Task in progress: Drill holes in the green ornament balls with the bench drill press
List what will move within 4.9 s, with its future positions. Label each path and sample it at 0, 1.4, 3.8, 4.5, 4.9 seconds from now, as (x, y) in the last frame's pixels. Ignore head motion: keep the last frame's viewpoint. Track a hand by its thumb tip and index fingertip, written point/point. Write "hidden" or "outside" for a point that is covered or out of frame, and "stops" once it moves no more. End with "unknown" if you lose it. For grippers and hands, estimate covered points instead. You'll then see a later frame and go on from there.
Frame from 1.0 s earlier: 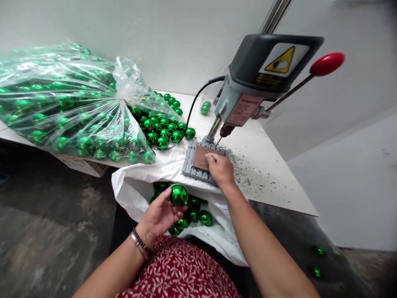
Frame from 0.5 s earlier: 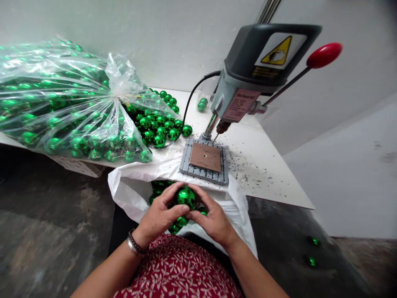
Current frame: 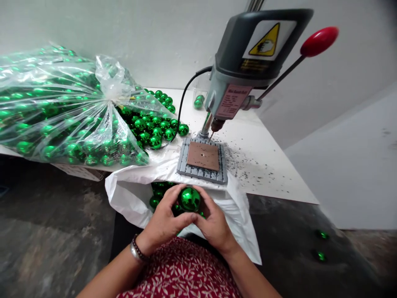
shiny green ornament ball: (189, 199) (204, 149) stops
drill press lever with red knob: (319, 42) (319, 42) (318, 35) (324, 66) (318, 88)
left hand: (194, 213)/(187, 185) (211, 153)/(204, 144) stops
right hand: (188, 211)/(192, 187) (232, 189)/(223, 187) outside/(309, 43) (311, 46)/(306, 68) (294, 62)/(313, 86)

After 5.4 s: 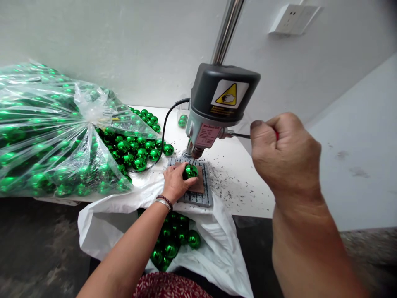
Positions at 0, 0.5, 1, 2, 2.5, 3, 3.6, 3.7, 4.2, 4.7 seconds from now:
shiny green ornament ball: (190, 172) (192, 173) (192, 174) (191, 174) (191, 174) (178, 182) (166, 268) (166, 268) hidden hidden
drill press lever with red knob: (270, 134) (268, 140) (268, 139) (256, 159) (256, 160) (271, 113) (274, 120) (273, 121) (273, 125) (268, 127)
left hand: (195, 178)/(189, 166) (195, 180)/(189, 167) (195, 179)/(189, 168) (195, 179)/(189, 170) (195, 180)/(190, 171) (179, 177)/(180, 177) (169, 176)/(169, 170) (171, 167)/(175, 161) (174, 153)/(171, 149) (179, 155)/(175, 147)
right hand: (254, 123)/(262, 137) (255, 128)/(260, 140) (254, 127)/(260, 140) (248, 148)/(249, 155) (248, 147)/(249, 154) (261, 106)/(270, 118) (260, 108)/(270, 119) (259, 108)/(268, 119) (264, 106)/(267, 121) (265, 108)/(266, 123)

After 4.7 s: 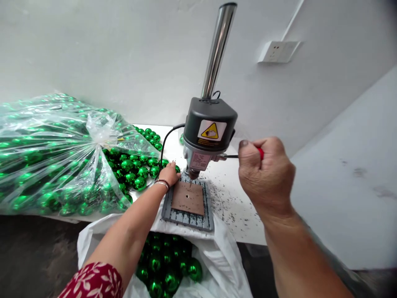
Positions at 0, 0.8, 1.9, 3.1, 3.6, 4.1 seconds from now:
shiny green ornament ball: hidden (174, 185) (180, 193) (188, 191) (189, 194) (185, 187)
drill press lever with red knob: (256, 153) (258, 153) (257, 130) stops
left hand: (179, 173)/(176, 164) (176, 181)/(174, 183) (184, 197)/(183, 185) (193, 201)/(190, 182) (192, 203)/(192, 184) (190, 193)/(188, 182)
right hand: (245, 140)/(250, 152) (245, 142)/(249, 152) (245, 120)/(254, 135) (246, 122)/(258, 134) stops

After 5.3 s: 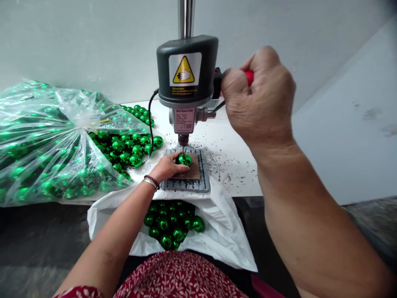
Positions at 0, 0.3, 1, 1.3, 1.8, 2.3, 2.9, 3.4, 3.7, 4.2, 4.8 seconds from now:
shiny green ornament ball: (184, 161) (184, 160) (184, 160) (184, 160) (184, 161) (184, 162) (183, 161) (180, 165) (171, 180) hidden hidden
drill press lever with red knob: (246, 79) (246, 88) (245, 97) (244, 107) (241, 116) (239, 127) (231, 142) (246, 89) (247, 91) (249, 93) (248, 95)
left hand: (189, 168)/(186, 154) (188, 169)/(184, 153) (185, 169)/(186, 154) (185, 169)/(186, 154) (186, 170)/(186, 155) (186, 170)/(186, 154) (186, 171)/(187, 156) (183, 175)/(185, 159) (173, 191)/(177, 171) (140, 169)/(142, 161) (141, 161)/(143, 152)
right hand: (228, 71)/(243, 79) (228, 80)/(239, 89) (230, 89)/(238, 100) (227, 97)/(236, 108) (226, 107)/(231, 116) (224, 116)/(229, 121) (219, 133)/(226, 137) (232, 75)/(236, 90) (228, 73)/(234, 93) (231, 82)/(234, 97) (231, 86)/(235, 99)

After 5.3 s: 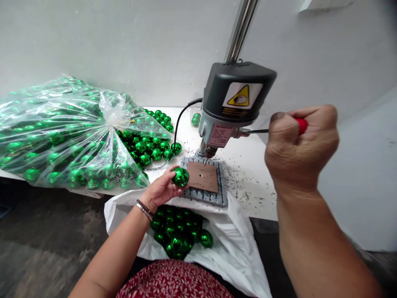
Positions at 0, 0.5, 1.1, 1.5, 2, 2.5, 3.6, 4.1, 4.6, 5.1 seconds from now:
shiny green ornament ball: (180, 177) (198, 167) (206, 168) (208, 169) (210, 170) (208, 170) (204, 170) (194, 185) (164, 219) hidden
drill press lever with red knob: (298, 126) (299, 125) (298, 125) (298, 125) (298, 127) (291, 141) (277, 160) (300, 117) (300, 121) (302, 121)
left hand: (178, 171)/(180, 168) (199, 171)/(196, 164) (204, 174)/(198, 159) (205, 175)/(201, 161) (209, 176)/(204, 163) (208, 176)/(204, 164) (208, 177)/(202, 165) (199, 195)/(197, 178) (156, 156)/(160, 151) (169, 151)/(170, 148)
right hand: (279, 116)/(282, 122) (282, 113)/(283, 123) (283, 111)/(285, 121) (282, 112)/(286, 122) (280, 115)/(282, 125) (275, 130)/(277, 136) (264, 146)/(268, 151) (277, 111)/(289, 117) (278, 112)/(288, 120) (279, 113)/(289, 120)

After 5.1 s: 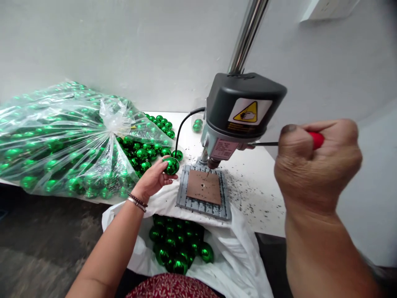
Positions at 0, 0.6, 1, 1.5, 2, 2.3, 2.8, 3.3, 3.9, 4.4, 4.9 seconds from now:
shiny green ornament ball: (171, 165) (183, 181) (183, 176) (192, 174) (197, 174) (200, 176) (203, 178) (203, 175) (205, 180) stops
drill press lever with red knob: (314, 140) (312, 143) (311, 143) (311, 143) (306, 95) (307, 96) (307, 96) (309, 97) (312, 107) (304, 154) (294, 171)
left hand: (170, 161)/(171, 156) (189, 189)/(185, 172) (187, 174)/(182, 167) (198, 178)/(192, 167) (202, 181)/(197, 169) (204, 185)/(201, 172) (209, 185)/(206, 170) (208, 180)/(207, 174) (210, 189)/(208, 174) stops
right hand: (288, 130)/(298, 137) (290, 132)/(292, 136) (291, 131)/(291, 136) (294, 127)/(296, 136) (287, 90)/(303, 99) (290, 90)/(307, 99) (288, 91)/(305, 99) (289, 92)/(307, 100) (289, 101)/(307, 107) (290, 149)/(289, 152) (274, 154)/(275, 164)

